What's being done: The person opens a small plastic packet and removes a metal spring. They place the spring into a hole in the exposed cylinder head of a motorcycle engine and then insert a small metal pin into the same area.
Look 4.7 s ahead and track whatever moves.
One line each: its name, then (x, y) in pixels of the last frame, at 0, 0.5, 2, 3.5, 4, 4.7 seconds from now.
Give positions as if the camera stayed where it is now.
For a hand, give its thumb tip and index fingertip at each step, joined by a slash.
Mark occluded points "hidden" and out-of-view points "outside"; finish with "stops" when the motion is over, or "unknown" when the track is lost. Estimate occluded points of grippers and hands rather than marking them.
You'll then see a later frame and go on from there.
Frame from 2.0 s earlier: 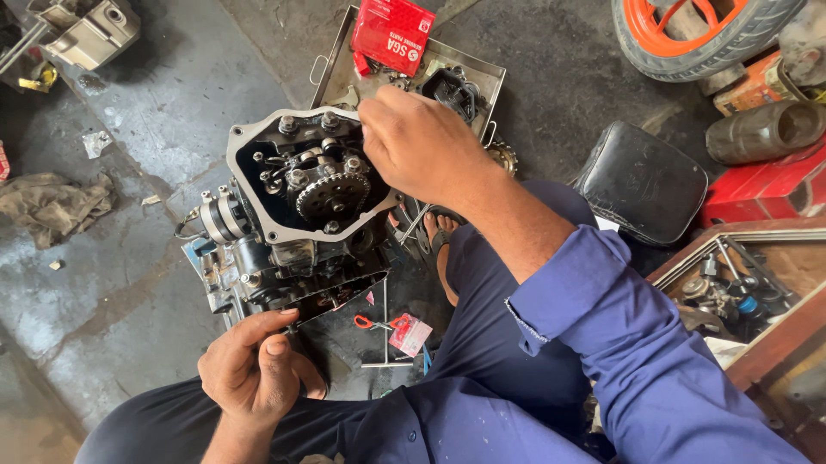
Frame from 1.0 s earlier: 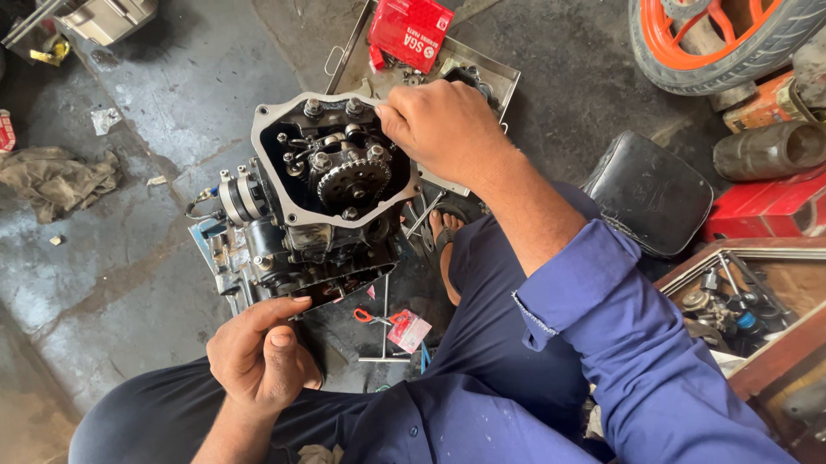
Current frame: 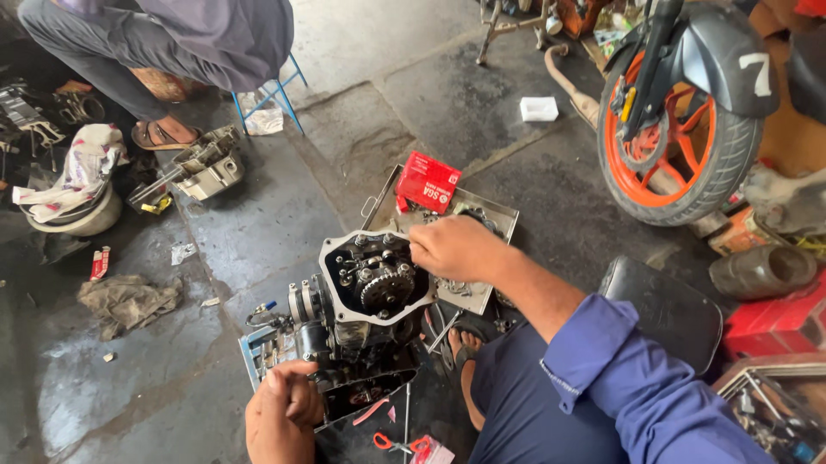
left hand: (268, 373)/(308, 368) (289, 359)/(323, 365) (388, 378)/(399, 398) (410, 265)/(386, 274) (414, 261)/(385, 275) (415, 261)/(395, 271)
right hand: (414, 248)/(426, 249) (415, 246)/(425, 244) (467, 340)/(467, 334) (436, 287)/(428, 263) (424, 304)/(430, 264) (437, 295)/(423, 261)

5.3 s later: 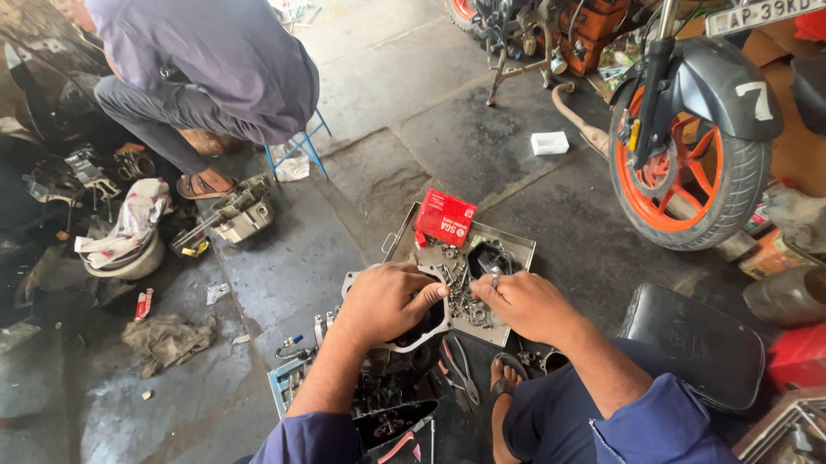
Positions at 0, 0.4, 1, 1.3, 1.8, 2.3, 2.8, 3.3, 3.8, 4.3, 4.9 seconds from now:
silver ring spanner: (496, 284) (489, 291) hidden hidden hidden (450, 295) (447, 266) (419, 290) (401, 310) (403, 301) (404, 301)
left hand: (448, 290)/(430, 289) (445, 288)/(438, 278) (450, 293)/(432, 291) (451, 293)/(432, 296) (446, 296)/(424, 300) (432, 291)/(416, 299) (405, 260)/(401, 266) (362, 243)/(368, 256) (361, 251)/(367, 269) (362, 252)/(369, 269) (361, 252)/(365, 263)
right hand: (484, 286)/(482, 294) (512, 301)/(475, 283) (482, 321)/(457, 292) (479, 336)/(457, 295) (463, 328)/(456, 298) (453, 298)/(451, 288) (458, 267)/(459, 262) (432, 303)/(407, 282) (410, 326)/(386, 295) (408, 317)/(388, 290) (401, 315)/(383, 292)

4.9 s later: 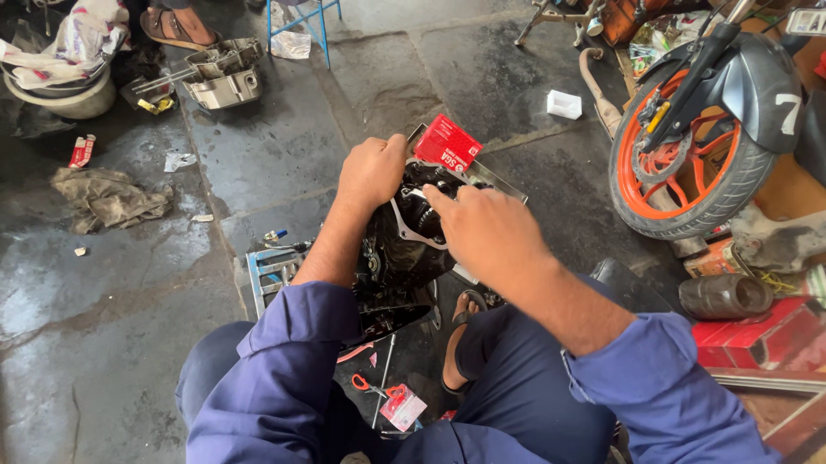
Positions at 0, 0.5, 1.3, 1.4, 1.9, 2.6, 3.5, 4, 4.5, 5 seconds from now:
silver ring spanner: (445, 202) (450, 200) (444, 187) (438, 180) (448, 154) (459, 174) (436, 162) (462, 185) (435, 164) (477, 126)
left hand: (397, 143)/(393, 159) (402, 143)/(393, 164) (408, 149)/(399, 171) (406, 150)/(401, 163) (401, 157)/(402, 162) (406, 155)/(417, 161) (399, 147)/(418, 159) (399, 146)/(422, 158) (379, 133)/(392, 137) (405, 199)/(402, 193)
right hand: (446, 215)/(428, 187) (433, 226)/(432, 190) (434, 184)/(456, 186) (427, 169)/(451, 175) (442, 128)/(455, 143) (445, 149)/(460, 166) (433, 143)/(450, 156) (445, 157)/(459, 173) (433, 122)/(455, 151) (490, 112)/(483, 140)

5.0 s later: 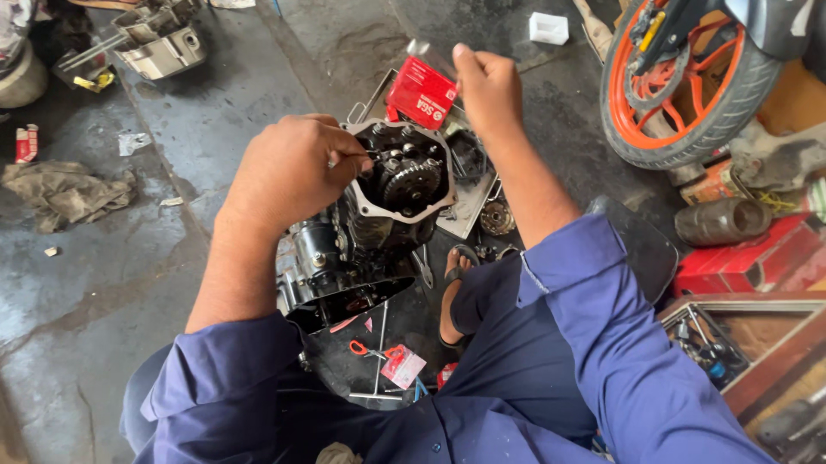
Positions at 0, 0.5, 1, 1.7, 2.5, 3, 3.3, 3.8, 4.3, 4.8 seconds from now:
silver ring spanner: (441, 67) (462, 203) (433, 277) (425, 264) stops
left hand: (363, 165)/(360, 159) (375, 159)/(364, 155) (364, 170)/(356, 154) (366, 166)/(361, 146) (364, 166)/(352, 135) (341, 144)/(348, 125) (343, 146)/(349, 132) (342, 152)/(347, 135) (348, 143)/(352, 130) (350, 145)/(346, 130)
right hand: (457, 47)/(453, 82) (464, 200)/(475, 207) (441, 249)/(443, 250) (459, 62)/(449, 58) (373, 153)/(373, 144) (361, 160)/(358, 154) (348, 159)/(359, 144) (358, 159)/(365, 141) (353, 162)/(370, 145) (358, 160)/(372, 145)

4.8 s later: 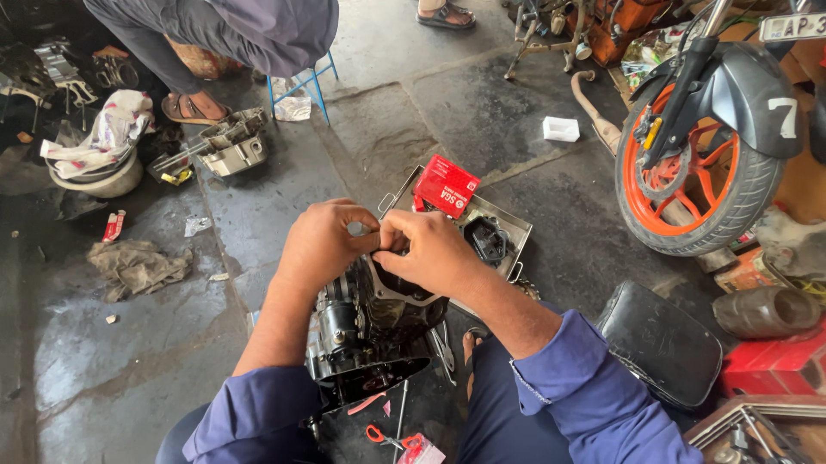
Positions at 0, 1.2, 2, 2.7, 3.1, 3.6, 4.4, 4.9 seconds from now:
small metal pin: hidden (289, 187) hidden hidden (243, 225) (253, 235) (240, 225) (242, 227)
left hand: (374, 243)/(372, 230) (290, 184)/(311, 200) (252, 235)/(235, 212) (239, 208)/(239, 204) (249, 221)/(232, 207) (246, 226)/(235, 202) (229, 218)/(230, 203) (230, 219)/(231, 204)
right hand: (380, 257)/(392, 244) (378, 256)/(392, 251) (382, 254)/(378, 241) (378, 251)/(380, 236) (386, 255)/(373, 243) (377, 257)/(376, 237) (385, 256)/(374, 226) (383, 255)/(381, 238)

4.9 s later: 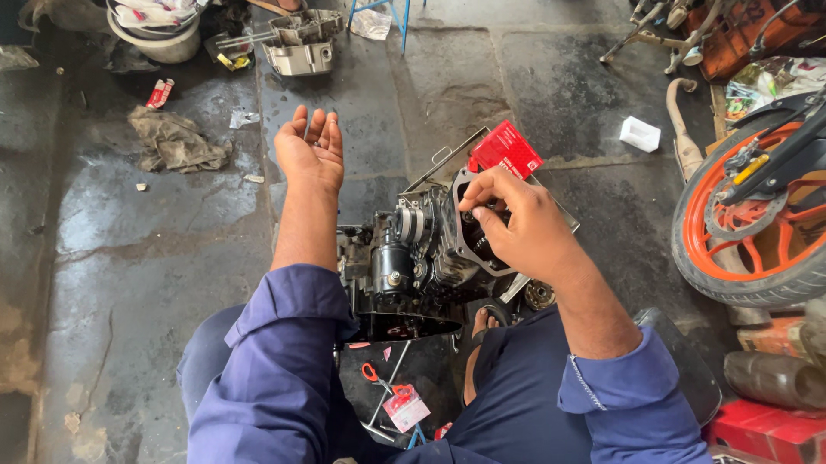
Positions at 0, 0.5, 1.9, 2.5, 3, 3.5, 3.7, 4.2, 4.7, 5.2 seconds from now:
small metal pin: (306, 131) (302, 131) (311, 132) (314, 133) (316, 132) (321, 129) (304, 97) (279, 64) (309, 77) hidden
left hand: (297, 119)/(301, 104) (294, 117)/(297, 103) (304, 122)/(307, 106) (306, 123)/(309, 109) (308, 123)/(311, 108) (315, 119)/(317, 102) (299, 84)/(302, 68) (273, 44)/(273, 24) (304, 68)/(301, 50) (243, 97)/(255, 82)
right hand: (468, 210)/(472, 192) (472, 210)/(475, 190) (473, 218)/(469, 201) (480, 208)/(470, 199) (471, 207)/(472, 204) (496, 175)/(491, 177) (537, 145)/(525, 166) (474, 196)/(481, 195) (465, 199)/(462, 191) (466, 195)/(471, 188)

